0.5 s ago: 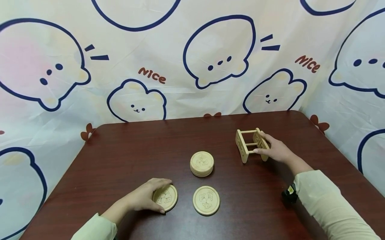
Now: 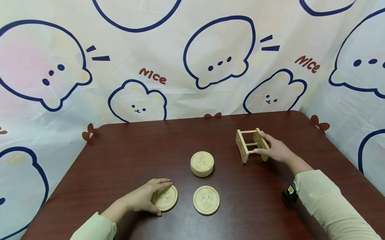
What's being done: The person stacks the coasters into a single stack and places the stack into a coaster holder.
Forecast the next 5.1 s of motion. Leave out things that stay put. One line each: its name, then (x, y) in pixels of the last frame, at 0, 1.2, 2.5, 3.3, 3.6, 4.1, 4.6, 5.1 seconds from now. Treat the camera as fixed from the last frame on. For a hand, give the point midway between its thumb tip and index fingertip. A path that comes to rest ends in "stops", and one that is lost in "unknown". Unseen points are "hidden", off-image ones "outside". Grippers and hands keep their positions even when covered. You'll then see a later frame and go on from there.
round wooden coaster: (165, 197) (168, 191) (188, 166) (197, 158) (200, 157) (202, 158) stops
left hand: (163, 198) (166, 191) (186, 165) (195, 157) (197, 157) (199, 157) stops

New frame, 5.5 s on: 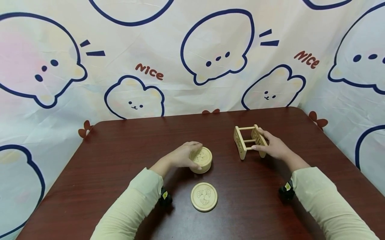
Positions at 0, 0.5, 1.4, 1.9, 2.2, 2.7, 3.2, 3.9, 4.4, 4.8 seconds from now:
round wooden coaster: (204, 197) (204, 197) (204, 197) (204, 197) (204, 197) (204, 197) (204, 198) (204, 198) (201, 190) (200, 181)
left hand: (198, 156) (197, 158) (200, 182) (200, 191) (199, 195) (199, 197) (200, 197) (200, 197) (197, 189) (196, 181)

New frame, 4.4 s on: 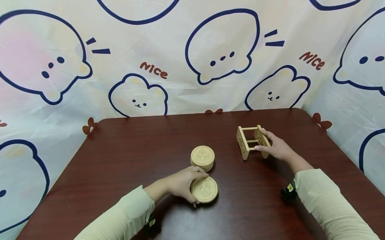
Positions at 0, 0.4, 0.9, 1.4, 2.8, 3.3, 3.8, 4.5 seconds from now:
round wooden coaster: (204, 189) (203, 180) (203, 169) (204, 161) (202, 154) stops
left hand: (200, 188) (198, 180) (199, 168) (200, 161) (198, 153) (198, 153) (197, 149) (193, 148)
right hand: (255, 137) (255, 137) (255, 137) (255, 136) (255, 137) (255, 137) (256, 136) (227, 146)

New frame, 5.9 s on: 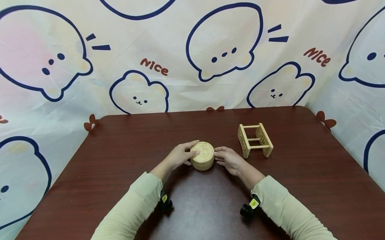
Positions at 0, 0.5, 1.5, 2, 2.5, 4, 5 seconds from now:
stack of round wooden coasters: (202, 156) (199, 154) (197, 154) (202, 155) (210, 149) (250, 131) (258, 131)
left hand: (196, 146) (192, 146) (191, 145) (193, 147) (201, 141) (240, 126) (249, 126)
right hand: (210, 151) (205, 155) (199, 155) (204, 155) (212, 148) (250, 129) (258, 128)

